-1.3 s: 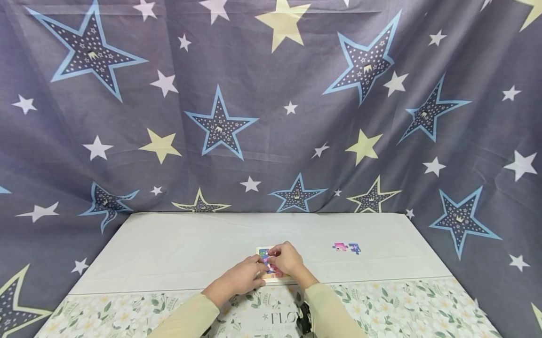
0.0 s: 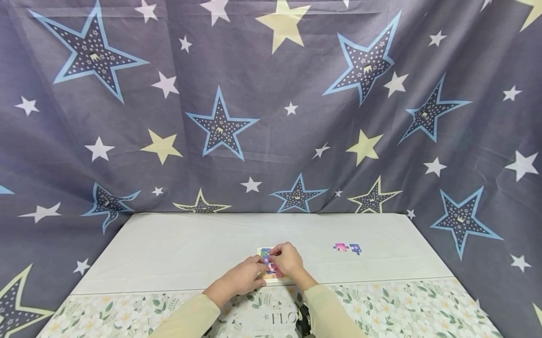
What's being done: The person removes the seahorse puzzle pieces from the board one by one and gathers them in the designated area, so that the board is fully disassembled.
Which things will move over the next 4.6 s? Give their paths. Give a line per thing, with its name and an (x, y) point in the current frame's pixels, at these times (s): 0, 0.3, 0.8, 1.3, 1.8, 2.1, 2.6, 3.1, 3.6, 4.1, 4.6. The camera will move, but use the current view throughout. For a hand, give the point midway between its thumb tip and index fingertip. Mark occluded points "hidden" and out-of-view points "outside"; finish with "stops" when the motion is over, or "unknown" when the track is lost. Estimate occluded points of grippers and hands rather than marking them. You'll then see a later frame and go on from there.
green and blue puzzle piece: (266, 253) (267, 253) (266, 251) (274, 249) (284, 248) (288, 248) (298, 248) (307, 249) (316, 249) (325, 249) (327, 248)
right hand: (264, 256) (265, 255) (266, 253) (274, 251) (284, 250) (288, 249) (297, 249) (307, 249) (317, 249) (325, 249) (326, 249)

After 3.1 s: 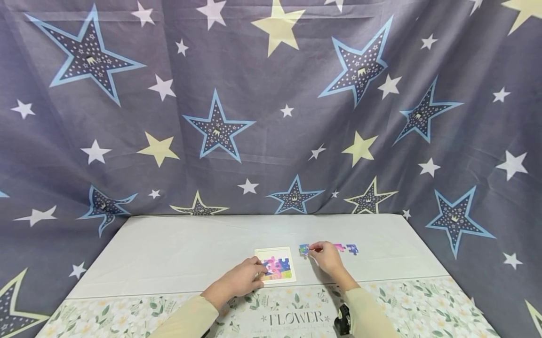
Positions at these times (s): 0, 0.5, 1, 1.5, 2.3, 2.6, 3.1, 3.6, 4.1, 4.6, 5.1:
green and blue puzzle piece: (304, 250) (313, 250) (322, 249) stops
right hand: (304, 250) (314, 250) (322, 250) (323, 249) (323, 250) (323, 250) (323, 250) (323, 251) (324, 251) (320, 250) (306, 252)

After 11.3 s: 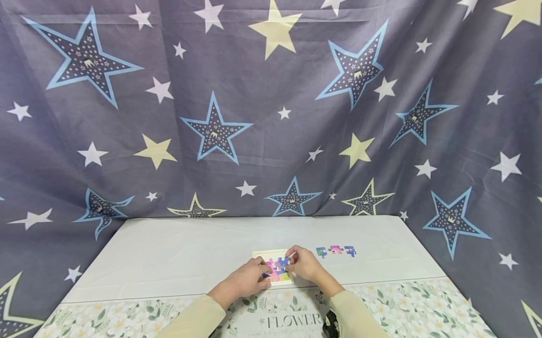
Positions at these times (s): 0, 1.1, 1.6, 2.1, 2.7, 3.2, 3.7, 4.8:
blue puzzle piece with pink tab: (283, 263) (294, 260) (300, 261) (309, 261) (320, 260) (331, 260) (340, 262) (355, 263)
right hand: (281, 262) (291, 260) (298, 260) (306, 260) (318, 259) (328, 259) (337, 261) (353, 262)

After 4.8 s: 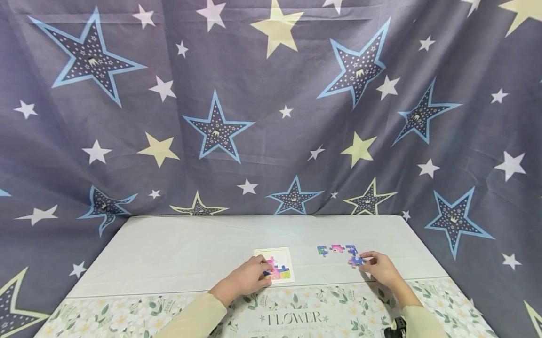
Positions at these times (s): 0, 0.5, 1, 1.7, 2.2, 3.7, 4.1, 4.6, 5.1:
right hand: (355, 261) (355, 261) (354, 260) (355, 260) (355, 261) (351, 256) (340, 254) (325, 254) (303, 257)

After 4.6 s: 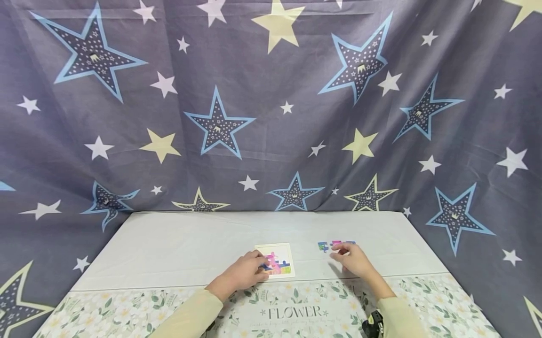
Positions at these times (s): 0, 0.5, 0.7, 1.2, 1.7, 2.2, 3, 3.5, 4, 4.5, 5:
right hand: (325, 250) (304, 253) (295, 255) (279, 259) (273, 260) (271, 263) (272, 262) stops

